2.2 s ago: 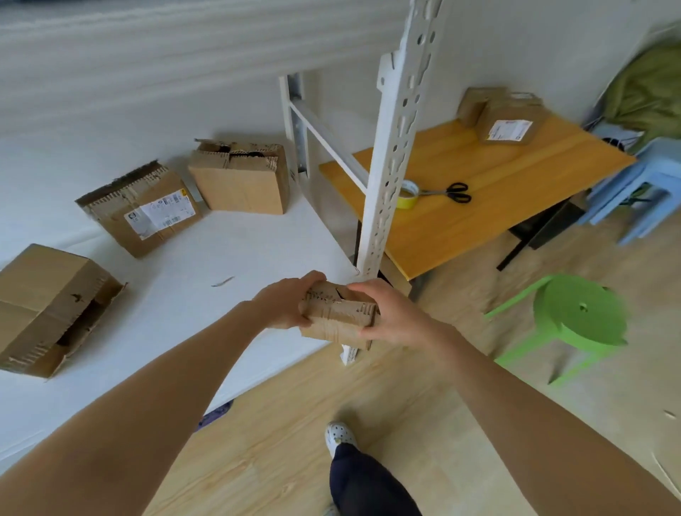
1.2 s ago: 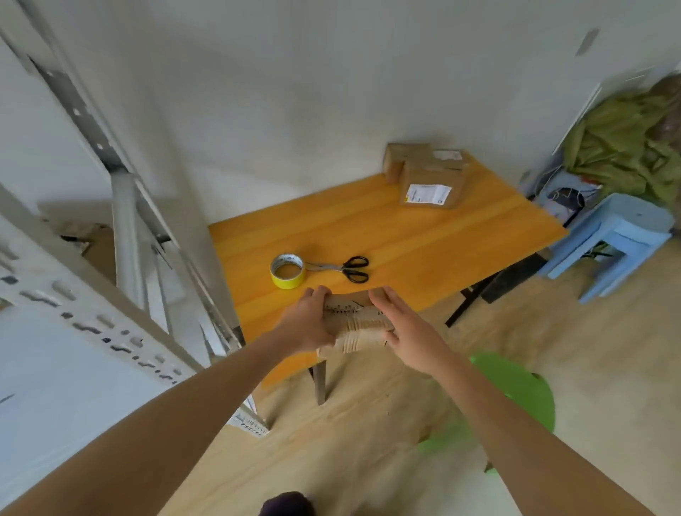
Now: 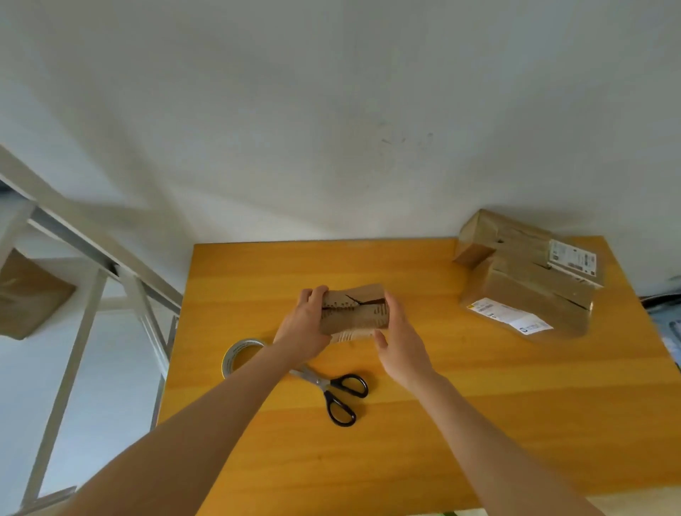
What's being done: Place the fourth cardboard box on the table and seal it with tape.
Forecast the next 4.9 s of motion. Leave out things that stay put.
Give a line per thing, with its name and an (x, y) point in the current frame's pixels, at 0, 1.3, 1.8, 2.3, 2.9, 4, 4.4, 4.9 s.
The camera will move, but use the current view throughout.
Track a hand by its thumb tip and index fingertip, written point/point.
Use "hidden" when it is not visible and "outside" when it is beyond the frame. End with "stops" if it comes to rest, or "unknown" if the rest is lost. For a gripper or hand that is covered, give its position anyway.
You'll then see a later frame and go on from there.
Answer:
yellowish tape roll: (245, 361) (245, 361) (245, 361) (246, 357) (246, 352) (289, 299) (304, 292) (307, 296)
left hand: (329, 334)/(327, 285) (333, 333)/(333, 293) (307, 349)/(310, 290) (272, 354)/(270, 350) (255, 373)/(255, 371) (290, 314)/(282, 319) (303, 299)/(307, 285) (312, 303)/(307, 271)
right hand: (375, 327)/(388, 288) (352, 333)/(357, 296) (359, 336)/(372, 285) (337, 364)/(328, 337) (270, 359)/(272, 329) (323, 292)/(329, 286) (330, 294)/(334, 289) (338, 285)/(340, 284)

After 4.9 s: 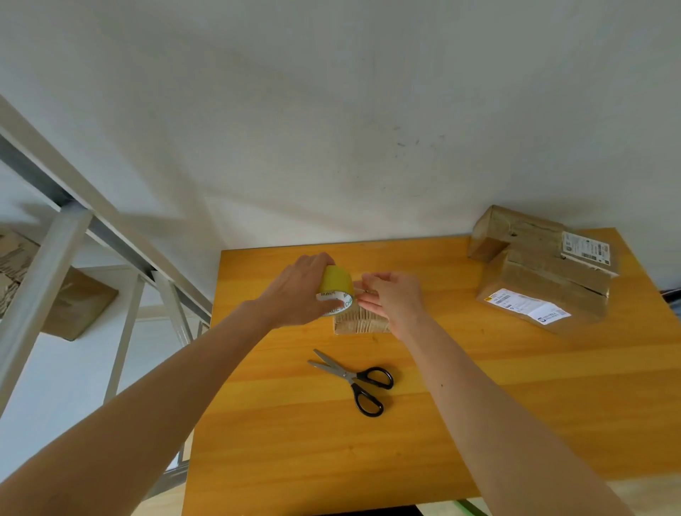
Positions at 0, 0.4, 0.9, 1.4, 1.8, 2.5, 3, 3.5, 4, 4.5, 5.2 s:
yellowish tape roll: (333, 290) (328, 282) (309, 288) (310, 296) (312, 295) (311, 295) (311, 297) (315, 299) (315, 302) (316, 302) (309, 300)
left hand: (339, 297)/(333, 267) (311, 290)/(315, 270) (289, 291)/(295, 262) (289, 297)/(291, 271) (290, 303)/(293, 280) (286, 303)/(293, 282) (284, 305)/(293, 289) (286, 307)/(296, 290) (290, 309)/(299, 289) (311, 312)/(312, 282) (322, 304)/(320, 288)
right hand: (363, 279)/(364, 278) (371, 275)/(372, 274) (410, 276)/(414, 278) (409, 289)/(413, 292) (409, 292)/(412, 294) (408, 295)/(411, 295) (408, 297)/(405, 298) (400, 300)/(397, 299) (409, 304)/(403, 295) (369, 292)/(399, 269) (353, 323)/(351, 287)

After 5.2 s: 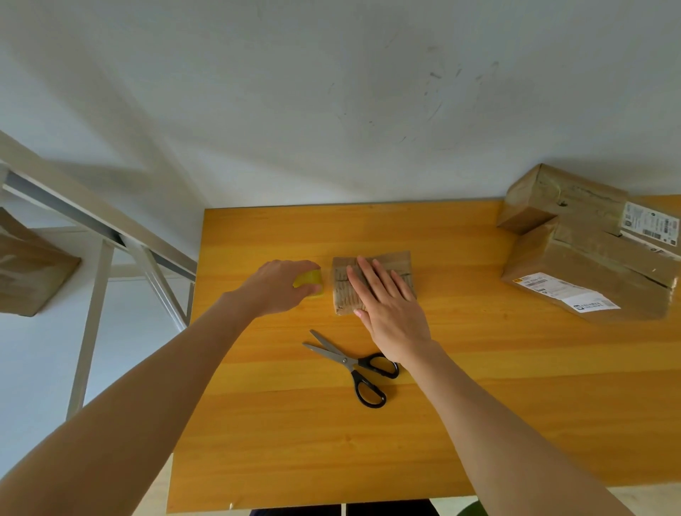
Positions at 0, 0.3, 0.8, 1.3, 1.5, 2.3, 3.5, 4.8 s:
yellowish tape roll: (304, 279) (304, 280) (296, 286) (294, 285) (293, 284) (293, 283) (267, 313) (270, 320)
black-handled scissors: (353, 365) (353, 365) (354, 363) (348, 370) (344, 354) (334, 319) (352, 365) (351, 371)
left hand: (319, 282)/(319, 261) (322, 285)/(323, 270) (320, 285)/(323, 271) (323, 283)/(325, 267) (323, 285)/(323, 267) (324, 285)/(321, 268) (293, 318)/(297, 313) (351, 263)/(331, 244)
right hand: (356, 305)/(355, 265) (357, 311)/(360, 266) (364, 385)/(371, 358) (333, 395)/(363, 387) (324, 363)/(338, 374) (318, 326)/(331, 346) (359, 375)/(372, 356) (366, 261)/(402, 249)

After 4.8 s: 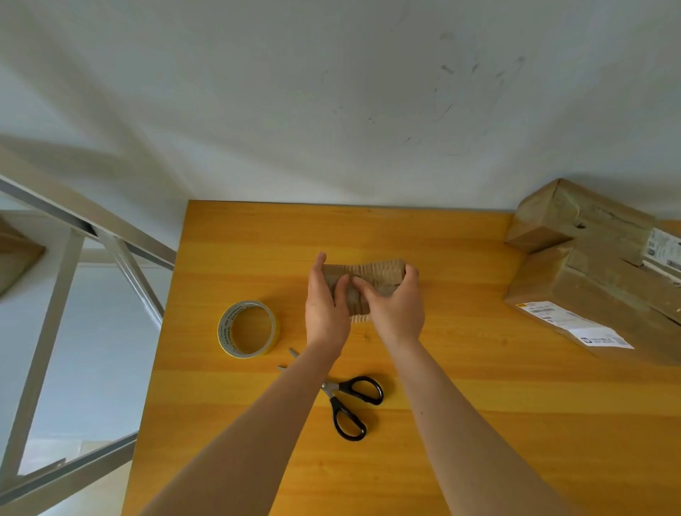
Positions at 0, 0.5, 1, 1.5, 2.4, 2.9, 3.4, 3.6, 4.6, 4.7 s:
left hand: (340, 274)/(320, 250) (342, 275)/(324, 252) (343, 276)/(323, 252) (348, 283)/(324, 251) (332, 245)/(347, 249) (321, 241)/(329, 234) (355, 311)/(350, 268) (350, 294)/(327, 253) (344, 329)/(334, 276) (352, 328)/(332, 276)
right hand: (356, 272)/(397, 261) (380, 270)/(391, 265) (366, 277)/(390, 263) (377, 279)/(398, 262) (384, 236)/(366, 241) (402, 239)/(406, 228) (358, 306)/(361, 273) (362, 290)/(381, 254) (361, 318)/(376, 273) (366, 316)/(386, 271)

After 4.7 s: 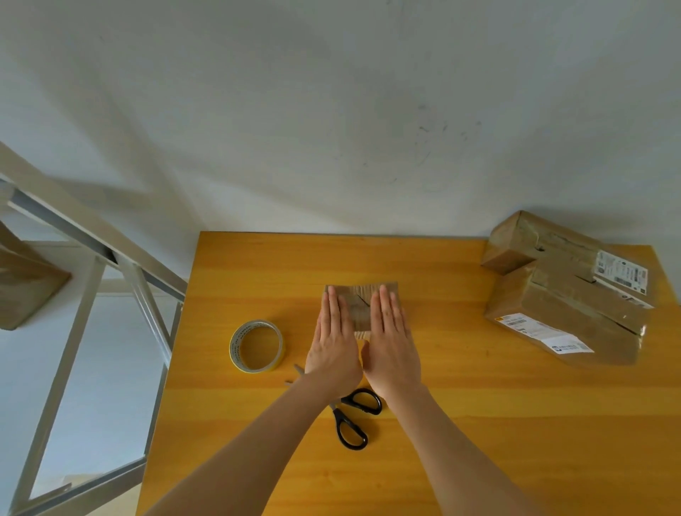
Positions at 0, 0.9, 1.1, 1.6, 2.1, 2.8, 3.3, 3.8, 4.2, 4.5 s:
yellowish tape roll: (257, 346) (256, 342) (266, 333) (258, 316) (268, 322) (277, 329) (281, 320) (272, 308) (265, 313) (267, 312)
left hand: (352, 341)/(334, 294) (262, 373)/(264, 369) (273, 358)/(276, 349) (269, 338)/(273, 329) (272, 340)/(269, 348) (278, 336)/(274, 338) (287, 304)/(256, 313) (295, 298)/(265, 308) (285, 305)/(257, 314) (289, 305)/(265, 312)
right hand: (364, 330)/(381, 289) (310, 364)/(302, 336) (293, 340)/(297, 310) (285, 315)/(283, 308) (295, 310)/(293, 308) (294, 321)/(305, 310) (330, 295)/(331, 295) (344, 300)/(347, 304) (333, 302)/(333, 308) (329, 300)/(348, 314)

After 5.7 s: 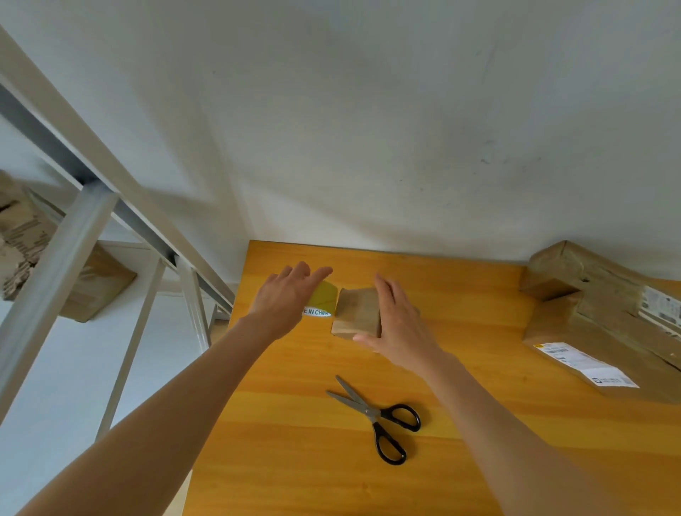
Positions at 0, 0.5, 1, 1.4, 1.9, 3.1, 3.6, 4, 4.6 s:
small cardboard box: (364, 313) (393, 328) (407, 331) (406, 331) (412, 333) (405, 358) (411, 348) stops
yellowish tape roll: (317, 300) (348, 302) (347, 307) (350, 310) (360, 316) (405, 328) (351, 319) (341, 312) (342, 313)
left hand: (294, 300)/(326, 260) (327, 295)/(342, 264) (313, 321)/(350, 285) (326, 313)/(355, 286) (334, 319)/(365, 290) (370, 325)/(386, 305) (333, 313)/(345, 286) (318, 313)/(335, 291) (313, 320)/(341, 295)
right hand: (349, 334)/(373, 270) (385, 343)/(406, 297) (398, 350)/(418, 304) (399, 353)/(417, 306) (362, 346)/(388, 281) (396, 372)/(408, 329) (412, 379)/(425, 330) stops

